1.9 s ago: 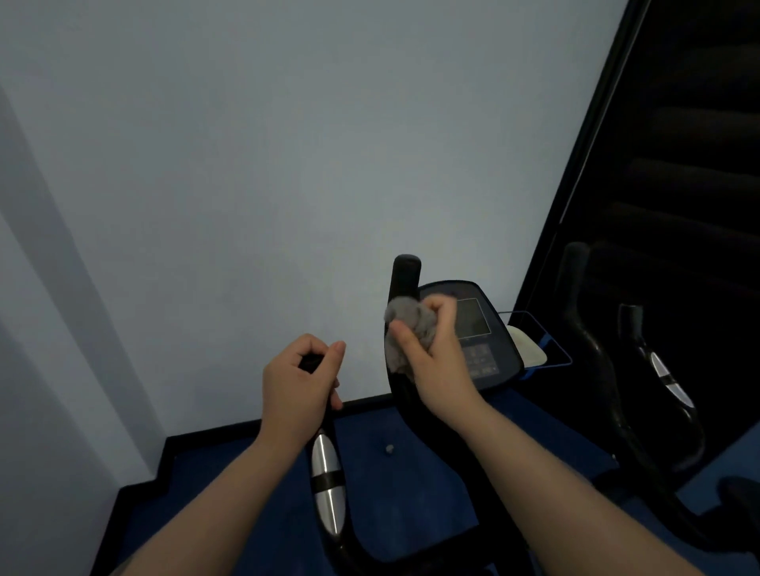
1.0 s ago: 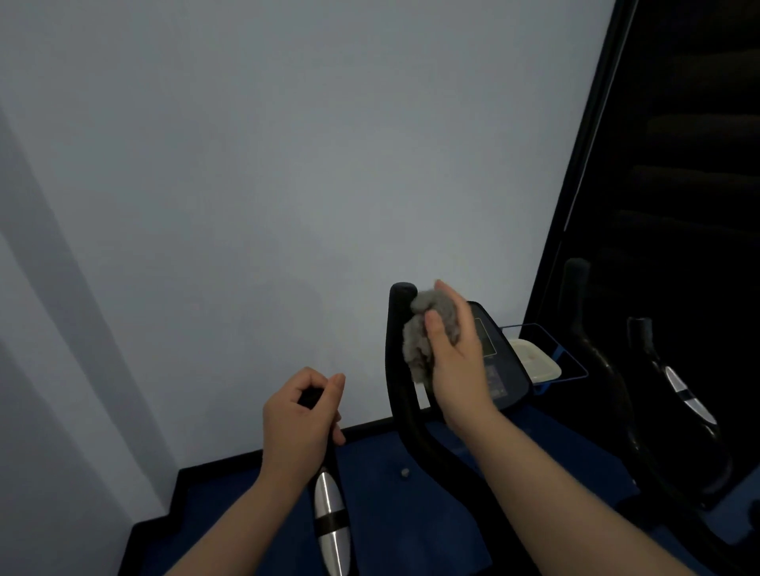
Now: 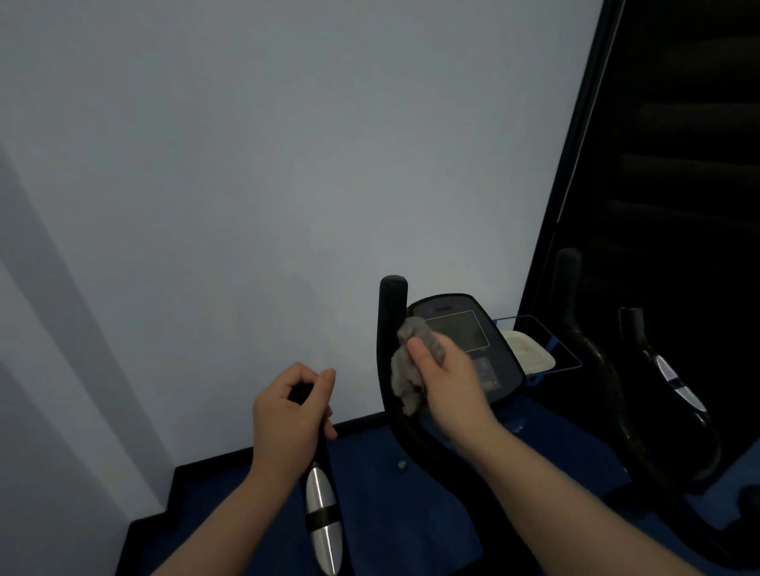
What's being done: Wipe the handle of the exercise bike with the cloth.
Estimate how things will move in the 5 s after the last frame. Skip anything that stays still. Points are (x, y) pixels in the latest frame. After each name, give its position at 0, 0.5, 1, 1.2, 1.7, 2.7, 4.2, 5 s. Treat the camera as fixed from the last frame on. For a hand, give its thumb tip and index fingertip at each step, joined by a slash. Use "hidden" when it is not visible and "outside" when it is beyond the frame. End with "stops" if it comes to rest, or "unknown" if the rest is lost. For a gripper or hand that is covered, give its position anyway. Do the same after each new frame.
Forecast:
gray cloth: (414, 360) (405, 350) (403, 382) (404, 369) (402, 412) (487, 509) outside outside
left hand: (328, 373)/(320, 404) (328, 371)/(321, 400) (328, 369)/(321, 399) (327, 369)/(320, 399) (328, 370)/(321, 399) (352, 415)/(308, 378) outside outside
right hand: (410, 338)/(404, 347) (396, 332)/(398, 330) (390, 383)/(393, 358) (387, 360)/(392, 342) (382, 405)/(381, 384) (471, 502)/(470, 472) outside outside

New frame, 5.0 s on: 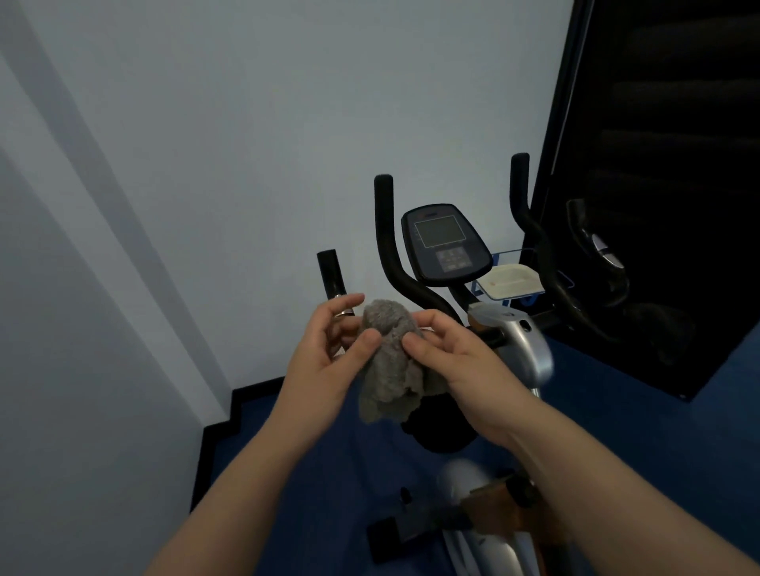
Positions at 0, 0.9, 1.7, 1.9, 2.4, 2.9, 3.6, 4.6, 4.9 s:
gray cloth: (391, 361) (335, 383) (360, 365) (372, 369) (387, 367) (405, 377) (447, 395) (436, 379) (437, 381)
left hand: (381, 329)/(374, 302) (341, 316)/(336, 326) (346, 309)/(360, 305) (351, 308)/(362, 310) (396, 384)/(388, 351) (397, 374)/(393, 363) (392, 370)/(399, 362) (404, 383)/(414, 361) (403, 385)/(413, 364)
right hand: (402, 337)/(390, 326) (354, 348)/(356, 333) (381, 341)/(375, 319) (393, 360)/(405, 294) (396, 339)/(397, 295) (422, 348)/(422, 347) (435, 442)/(439, 413) (436, 375)/(431, 350) (434, 371)/(437, 362)

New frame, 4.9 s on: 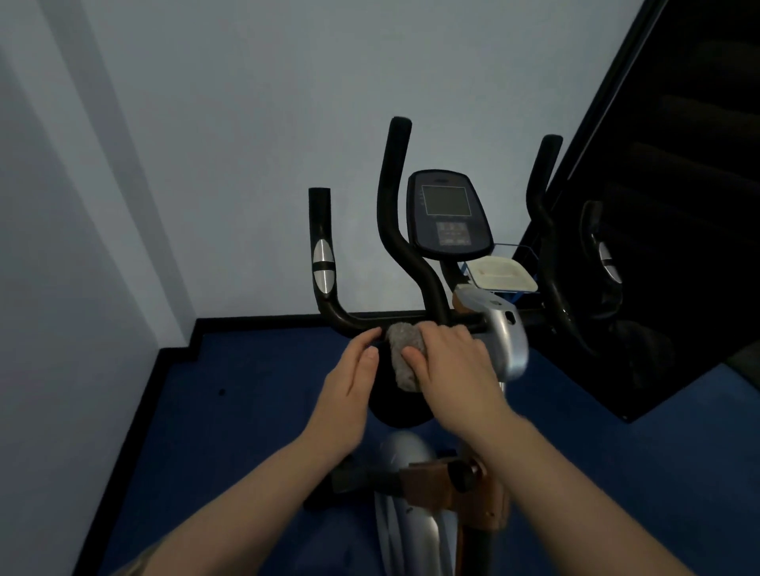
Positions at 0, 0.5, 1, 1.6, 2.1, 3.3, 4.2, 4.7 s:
gray cloth: (407, 354) (398, 356) (395, 354) (377, 368) (383, 361) (434, 377) (434, 359) (457, 328)
left hand: (372, 350)/(386, 331) (379, 354)/(367, 351) (382, 402)/(353, 368) (388, 409)/(350, 370) (385, 413)/(368, 346) (395, 337)/(422, 339) (388, 340)/(417, 336) (394, 326)/(417, 336)
right hand: (407, 343)/(412, 334) (378, 350)/(382, 354) (366, 345)/(368, 354) (352, 349)/(362, 359) (362, 344)/(368, 354) (429, 365)/(440, 360) (438, 348)/(443, 348) (456, 319)/(465, 306)

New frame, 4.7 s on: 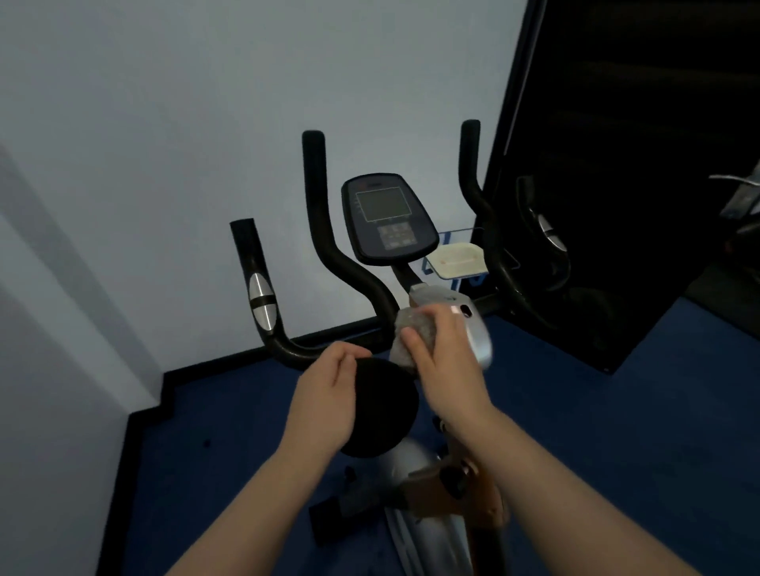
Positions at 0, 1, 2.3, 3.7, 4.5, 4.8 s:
gray cloth: (412, 335) (424, 327) (418, 315) (432, 325) (420, 314) (422, 316)
left hand: (347, 349)/(372, 354) (390, 345)/(399, 361) (386, 374)/(395, 363) (390, 374)/(398, 368) (386, 353)/(396, 360) (388, 357)/(395, 359)
right hand: (409, 326)/(416, 310) (420, 313)/(409, 306) (414, 296)/(405, 293) (430, 334)/(426, 314) (413, 298)/(409, 293) (414, 302)/(409, 292)

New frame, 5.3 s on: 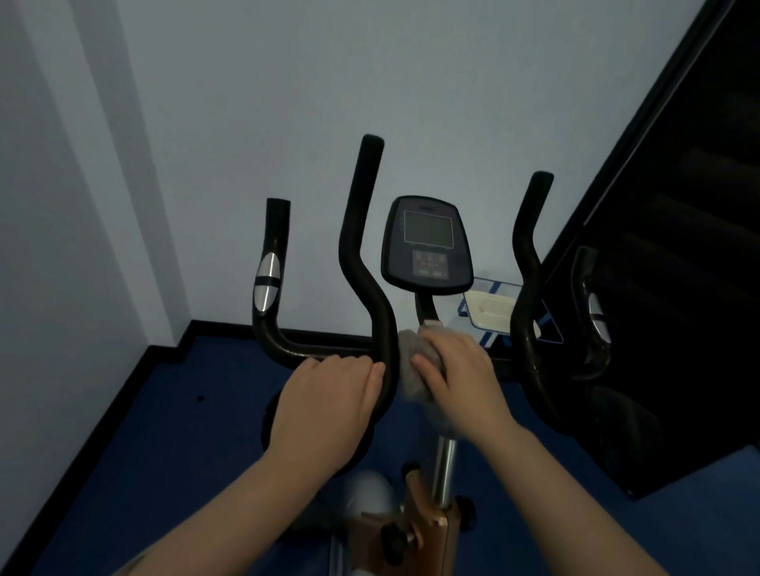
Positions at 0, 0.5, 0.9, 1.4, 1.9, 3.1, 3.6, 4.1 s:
gray cloth: (416, 362) (412, 352) (412, 358) (417, 357) (360, 346) (301, 347) (270, 346) (350, 352)
left hand: (358, 400)/(369, 392) (365, 371)/(364, 383) (363, 389)/(366, 395) (381, 380)/(369, 402) (284, 312)/(301, 310) (248, 283)/(267, 289) (265, 295)/(276, 291) (261, 294)/(276, 291)
right hand: (415, 352)/(415, 336) (413, 333)/(410, 324) (412, 348)/(411, 332) (418, 360)/(413, 349) (362, 351)/(350, 326) (288, 340)/(305, 319) (254, 333)/(283, 307) (338, 353)/(348, 320)

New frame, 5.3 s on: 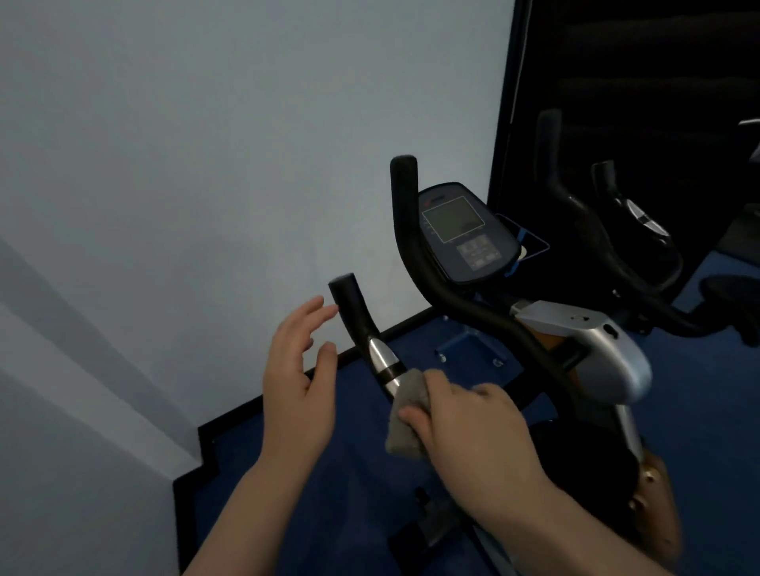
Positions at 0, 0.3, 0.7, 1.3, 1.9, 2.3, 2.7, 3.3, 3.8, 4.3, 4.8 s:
gray cloth: (408, 412) (372, 374) (348, 330) (347, 312) (409, 405) (430, 421) (491, 397) (486, 408) (414, 423) (379, 375) (349, 306)
left hand: (324, 345)/(337, 307) (329, 322)/(333, 272) (318, 317)/(333, 273) (322, 310)/(320, 270) (351, 353)/(331, 301) (370, 374)/(358, 324) (398, 395)/(392, 347) (403, 400)/(391, 354) (350, 383)/(361, 341) (326, 299)/(341, 268) (322, 302)/(335, 269)
right hand: (395, 395)/(415, 380) (361, 362)/(385, 322) (342, 310)/(358, 290) (336, 299)/(349, 288) (388, 389)/(411, 389) (410, 420)/(426, 405) (491, 410)/(463, 392) (481, 409)/(462, 380) (414, 405)/(412, 395) (374, 344)/(385, 342) (355, 264)/(347, 273)

